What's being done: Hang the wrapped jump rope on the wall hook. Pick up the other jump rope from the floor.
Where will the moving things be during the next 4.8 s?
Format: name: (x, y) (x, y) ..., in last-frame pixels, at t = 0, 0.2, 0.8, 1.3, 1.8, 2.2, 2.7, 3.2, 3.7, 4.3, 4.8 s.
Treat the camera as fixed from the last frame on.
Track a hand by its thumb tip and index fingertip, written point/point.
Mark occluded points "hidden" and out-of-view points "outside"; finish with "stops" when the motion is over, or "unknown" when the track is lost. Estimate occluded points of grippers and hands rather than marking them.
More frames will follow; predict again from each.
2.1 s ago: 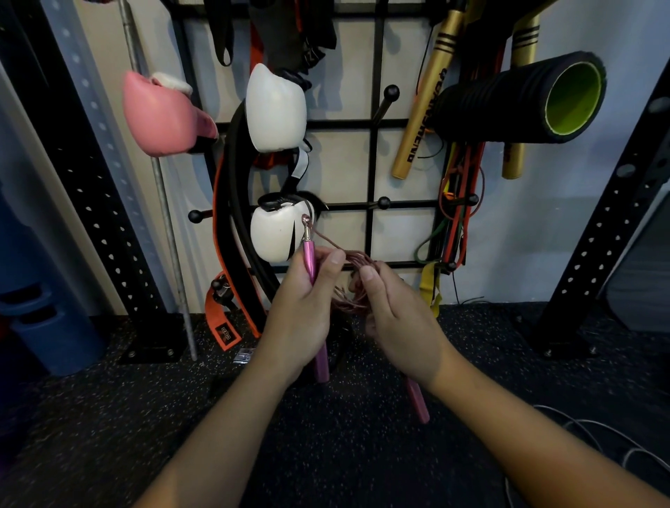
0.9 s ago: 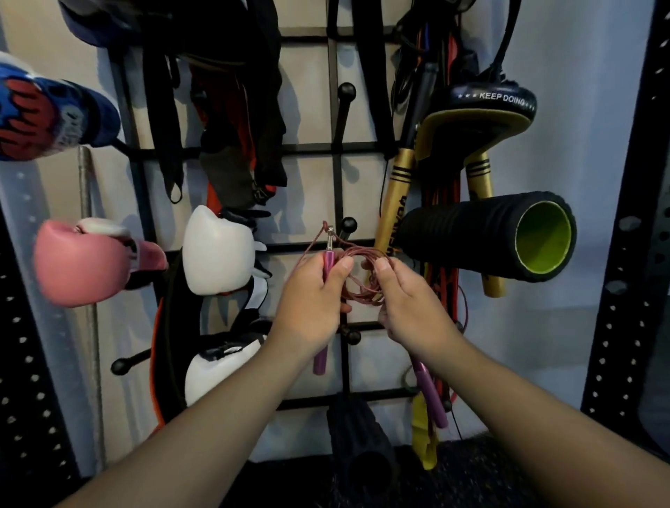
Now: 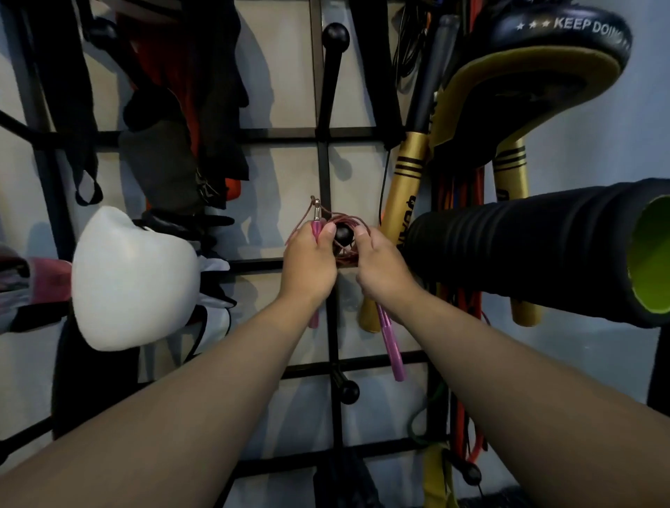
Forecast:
pink jump rope: (344, 251) (343, 253) (334, 267) (332, 271) stops
left hand: (327, 221)/(339, 230) (322, 228)/(335, 233) (315, 258)/(313, 263) (314, 273)/(314, 274) (331, 311)/(324, 312) outside outside outside outside unknown
right hand: (360, 222)/(343, 231) (357, 230)/(340, 237) (342, 253)/(345, 254) (354, 253)/(355, 257) (407, 318)/(405, 320) outside outside outside outside unknown

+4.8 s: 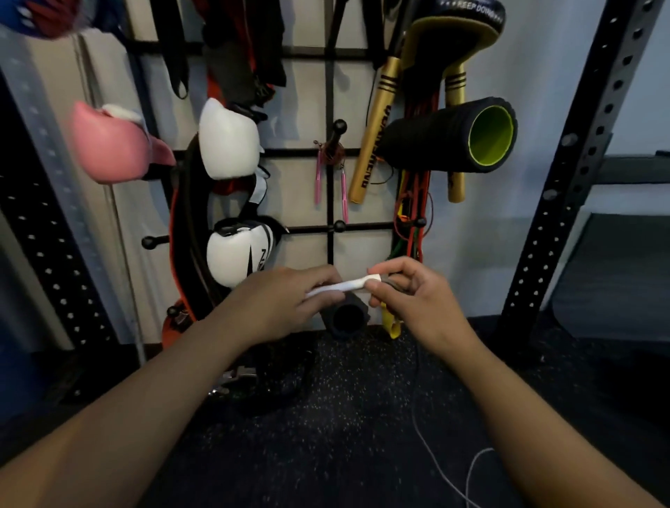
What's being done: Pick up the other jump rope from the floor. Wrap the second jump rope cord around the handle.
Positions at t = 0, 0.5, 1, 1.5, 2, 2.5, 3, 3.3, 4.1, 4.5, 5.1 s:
gray jump rope with white handle: (351, 285) (287, 238) (270, 249) (311, 295) (320, 342) (299, 271) (299, 356) (307, 357) (309, 259) (311, 343) (312, 342)
left hand: (340, 294)/(335, 294) (302, 243)/(315, 246) (287, 241)/(292, 242) (320, 277)/(305, 235) (352, 302)/(361, 300) (266, 240)/(280, 247) (356, 298)/(359, 315) (350, 297)/(360, 338) (300, 245)/(314, 259) (345, 374)/(357, 313) (345, 305)/(351, 308)
right hand: (370, 287)/(369, 277) (379, 262)/(350, 274) (340, 276)/(319, 271) (360, 279)/(342, 288) (363, 277)/(355, 284) (353, 289)/(341, 319) (348, 304)/(353, 331) (348, 306)/(356, 334) (343, 278)/(336, 297) (334, 348)/(338, 346) (382, 257)/(368, 290)

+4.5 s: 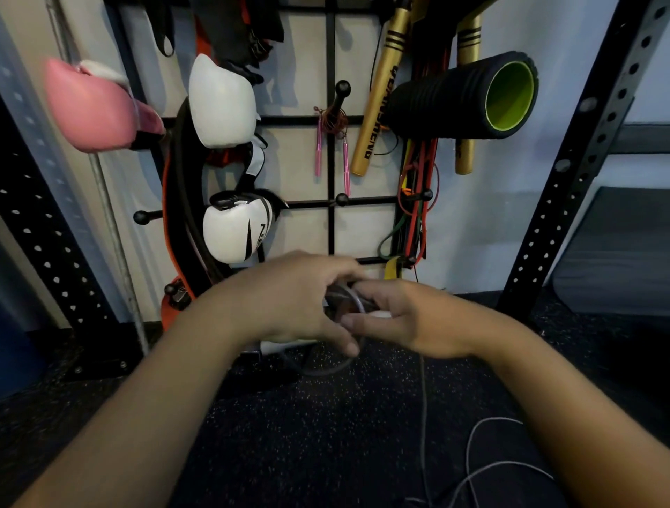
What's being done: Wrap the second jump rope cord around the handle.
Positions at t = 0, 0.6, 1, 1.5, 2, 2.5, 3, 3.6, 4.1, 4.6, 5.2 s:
gray jump rope with white handle: (335, 319) (340, 314) (325, 248) (326, 301) (305, 336) (315, 256) (324, 218) (334, 321) (321, 333) (333, 265) (330, 330)
left hand: (357, 352)/(369, 287) (356, 279)/(363, 283) (292, 211)/(314, 223) (337, 284)/(320, 218) (341, 301)/(332, 310) (282, 201)/(295, 235) (300, 210)/(329, 224) (358, 376)/(377, 291) (349, 333)/(346, 311) (304, 224)/(321, 234) (370, 305)/(363, 227)
right hand: (344, 325)/(349, 323) (400, 226)/(381, 263) (367, 251)/(351, 277) (340, 272)/(351, 297) (327, 274)/(340, 304) (395, 225)/(378, 280) (356, 244)/(350, 258) (330, 328)/(336, 317) (324, 301)/(345, 282) (363, 240)/(337, 261) (336, 273)/(339, 284)

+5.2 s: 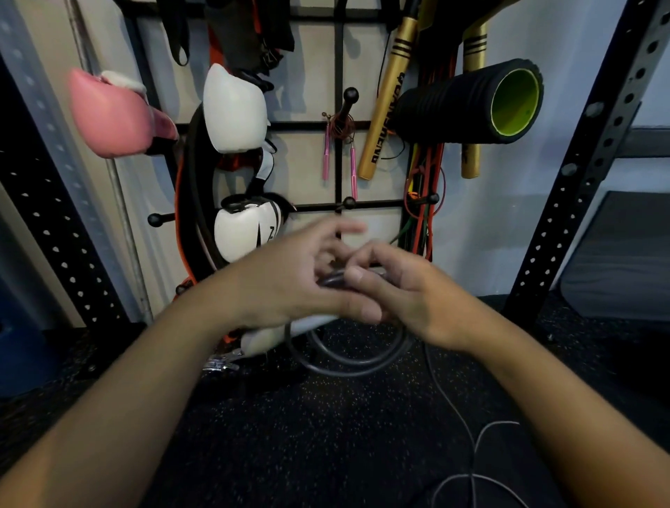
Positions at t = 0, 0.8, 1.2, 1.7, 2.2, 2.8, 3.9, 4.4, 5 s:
gray jump rope with white handle: (340, 327) (326, 232) (312, 229) (332, 231) (330, 353) (328, 273) (343, 346) (322, 224) (346, 243)
left hand: (379, 303)/(372, 230) (282, 188)/(298, 224) (273, 214)/(310, 238) (335, 233)/(335, 233) (375, 365)/(379, 308) (324, 232)/(329, 238) (375, 322)/(370, 313) (281, 193)/(292, 225) (340, 247)/(328, 242)
right hand: (346, 273)/(349, 283) (417, 228)/(390, 271) (340, 260)/(331, 265) (357, 255)/(354, 265) (345, 324)/(360, 320) (420, 212)/(380, 268) (339, 278)/(345, 276) (382, 264)/(362, 284) (365, 266)/(367, 279)

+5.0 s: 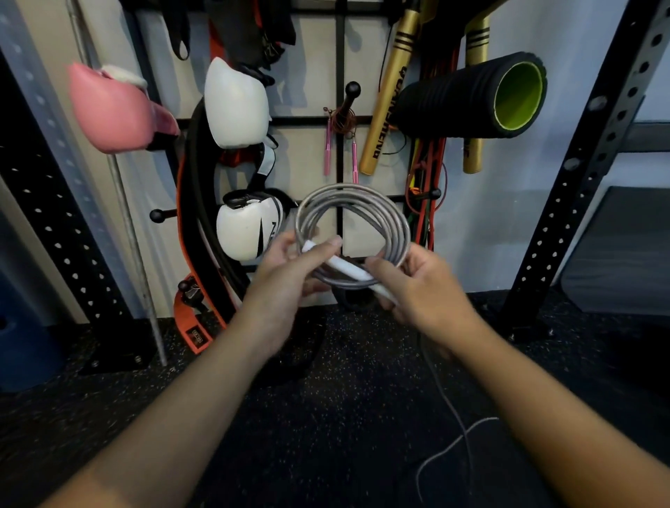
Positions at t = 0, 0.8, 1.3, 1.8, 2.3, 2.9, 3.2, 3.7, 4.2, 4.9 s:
gray jump rope with white handle: (351, 238) (326, 347) (333, 260) (356, 285) (349, 344) (325, 239) (303, 241) (341, 254) (328, 353) (350, 269)
left hand: (345, 242)/(332, 237) (368, 352)/(363, 325) (323, 225)/(325, 238) (332, 231)/(269, 167) (384, 327)/(375, 307) (295, 201)/(299, 228) (264, 222)/(292, 253) (324, 231)/(311, 211) (376, 356)/(372, 323) (326, 229)/(334, 237)
right hand: (369, 260)/(371, 273) (338, 325)/(362, 292) (385, 239)/(357, 264) (364, 258)/(365, 271) (344, 286)/(356, 284) (399, 246)/(386, 276) (351, 262)/(329, 267) (376, 264)/(378, 276) (351, 319)/(368, 286) (368, 251)/(357, 272)

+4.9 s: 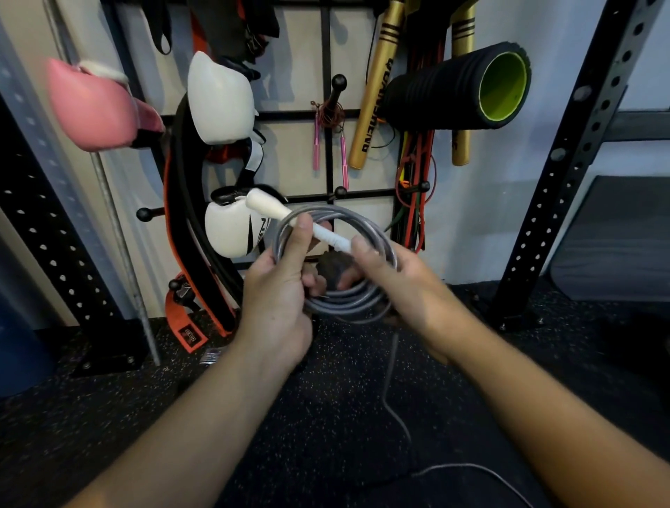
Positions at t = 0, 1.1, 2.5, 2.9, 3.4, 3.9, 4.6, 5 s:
gray jump rope with white handle: (335, 262) (340, 338) (318, 276) (317, 336) (338, 269) (355, 268) (359, 354) (309, 216)
left hand: (311, 223)/(319, 231) (363, 327)/(363, 294) (327, 260)/(320, 202) (365, 342)/(369, 282) (335, 222)/(332, 228) (332, 214)/(267, 159) (379, 323)/(371, 315) (287, 202)/(296, 229)
right hand: (352, 243)/(343, 264) (332, 281)/(352, 278) (354, 273)/(358, 284) (337, 304)/(355, 272) (384, 217)/(352, 269) (362, 240)/(360, 255) (361, 244)/(360, 276) (382, 233)/(345, 261)

